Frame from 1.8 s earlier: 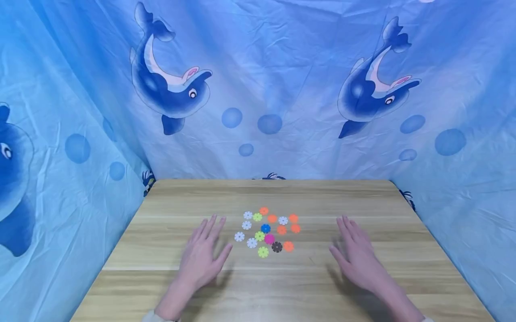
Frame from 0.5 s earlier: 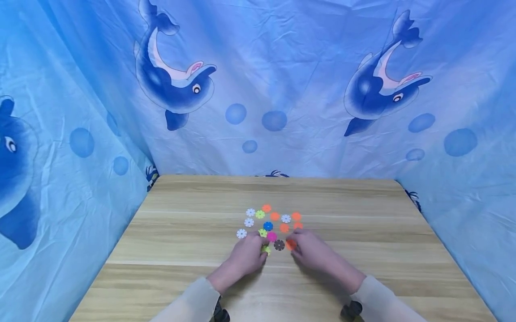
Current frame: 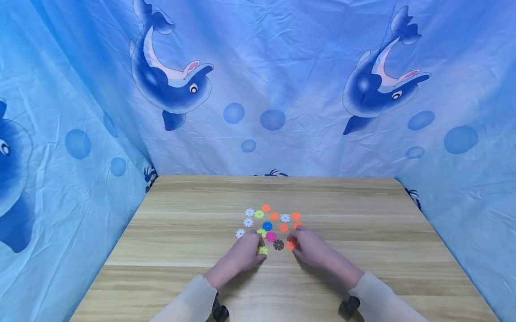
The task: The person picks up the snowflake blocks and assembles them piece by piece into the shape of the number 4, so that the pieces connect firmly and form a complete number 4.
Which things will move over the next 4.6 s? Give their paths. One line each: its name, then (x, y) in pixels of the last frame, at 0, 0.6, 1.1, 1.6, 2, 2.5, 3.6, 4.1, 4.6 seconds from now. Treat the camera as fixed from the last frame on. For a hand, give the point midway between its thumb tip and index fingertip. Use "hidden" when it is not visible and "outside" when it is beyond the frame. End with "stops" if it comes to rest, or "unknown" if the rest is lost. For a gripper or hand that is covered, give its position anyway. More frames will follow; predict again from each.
yellow-green snowflake block: (263, 250) (262, 227) (268, 208) (272, 210) (272, 210) (272, 213) (257, 203) (259, 205) (262, 207)
orange snowflake block: (290, 244) (298, 228) (282, 205) (282, 208) (281, 210) (279, 214) (267, 203) (269, 204) (272, 206)
left hand: (260, 256) (259, 232) (263, 209) (267, 213) (268, 213) (268, 215) (253, 207) (255, 209) (258, 210)
right hand: (288, 248) (292, 231) (283, 211) (283, 215) (281, 217) (281, 222) (291, 209) (291, 224) (291, 233)

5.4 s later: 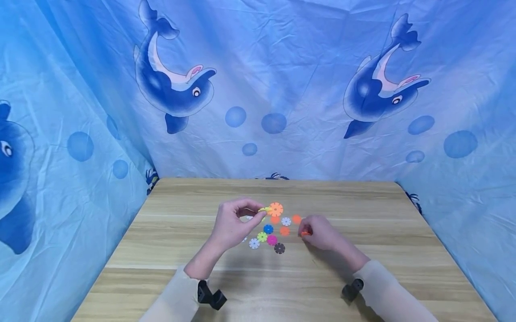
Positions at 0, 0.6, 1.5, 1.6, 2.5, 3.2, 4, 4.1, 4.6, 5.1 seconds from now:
orange snowflake block: (305, 233) (303, 210) (293, 211) (292, 211) (289, 214) (286, 207) (288, 205) (287, 205) stops
orange snowflake block: (297, 219) (297, 219) (297, 219) (297, 219) (297, 219) (297, 219) (296, 219) (297, 219) (301, 226) (304, 205)
right hand: (298, 238) (297, 213) (289, 214) (288, 215) (286, 218) (296, 203) (291, 222) (291, 224) (295, 230) (297, 208)

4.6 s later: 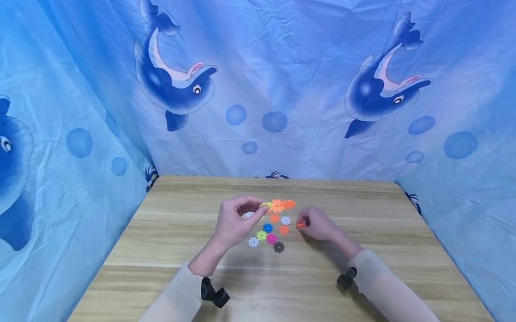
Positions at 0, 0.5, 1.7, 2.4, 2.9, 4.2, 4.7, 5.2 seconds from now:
orange snowflake block: (301, 224) (304, 204) (296, 198) stops
white snowflake block: (285, 220) (285, 220) (285, 220) (285, 220) (285, 220) (285, 220) (285, 219) (298, 227)
right hand: (295, 229) (298, 207) (295, 204) (294, 209) (292, 209) (291, 210) (284, 225) (294, 231)

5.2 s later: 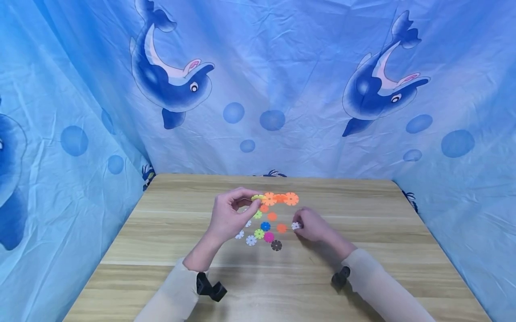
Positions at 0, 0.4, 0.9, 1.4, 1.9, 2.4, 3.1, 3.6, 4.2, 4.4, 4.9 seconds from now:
orange snowflake block: (268, 199) (269, 197) (272, 197) (272, 197) (272, 198) (271, 199) (276, 198) (274, 200) (275, 202) (272, 199) (270, 209)
white snowflake block: (296, 225) (303, 210) (309, 194) (306, 197) (307, 197) (304, 197) (305, 194) (305, 197) (307, 192) (303, 192) (302, 201)
left hand: (257, 201) (256, 201) (259, 199) (259, 199) (260, 200) (259, 201) (263, 201) (262, 202) (264, 203) (270, 200) (286, 212)
right hand: (292, 229) (296, 212) (307, 195) (304, 199) (304, 198) (302, 198) (303, 200) (303, 203) (303, 201) (300, 201) (298, 208)

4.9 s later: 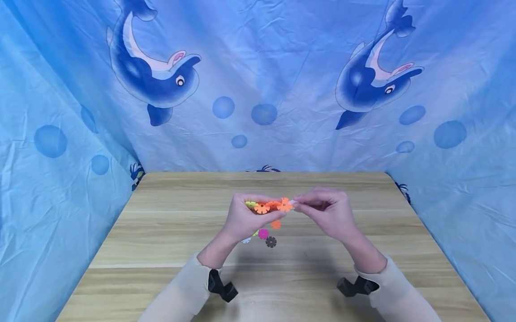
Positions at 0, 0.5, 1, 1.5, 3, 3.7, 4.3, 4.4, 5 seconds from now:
yellow-green snowflake block: (251, 205) (250, 206) (247, 203) (240, 202) (234, 201) (235, 201) (237, 202) stops
orange snowflake block: (262, 208) (261, 211) (259, 206) (252, 204) (247, 203) (247, 202) (248, 204) stops
orange snowflake block: (273, 206) (273, 208) (271, 202) (264, 201) (258, 198) (258, 198) (260, 200) stops
orange snowflake block: (285, 205) (285, 208) (282, 201) (275, 199) (269, 197) (270, 196) (272, 199) stops
white snowflake block: (293, 203) (293, 205) (294, 199) (288, 197) (283, 194) (283, 194) (283, 198) stops
orange snowflake block: (276, 224) (276, 224) (276, 224) (276, 224) (284, 230) (296, 193) (292, 197) stops
left hand: (279, 211) (279, 213) (276, 208) (268, 204) (261, 202) (261, 202) (263, 205) stops
right hand: (291, 206) (291, 210) (291, 202) (290, 200) (278, 232) (297, 198) (292, 203) (292, 205) (294, 210)

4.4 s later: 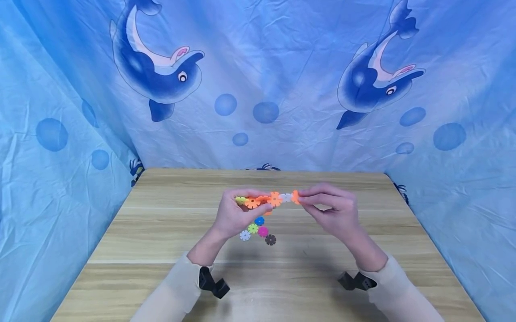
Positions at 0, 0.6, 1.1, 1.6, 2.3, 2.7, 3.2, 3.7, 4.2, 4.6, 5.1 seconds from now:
dark brown snowflake block: (270, 240) (270, 240) (270, 240) (270, 240) (273, 240) (279, 240) (304, 192) stops
right hand: (295, 203) (297, 208) (297, 199) (287, 205) (265, 247) (271, 246) (301, 193) (304, 193) (304, 194) stops

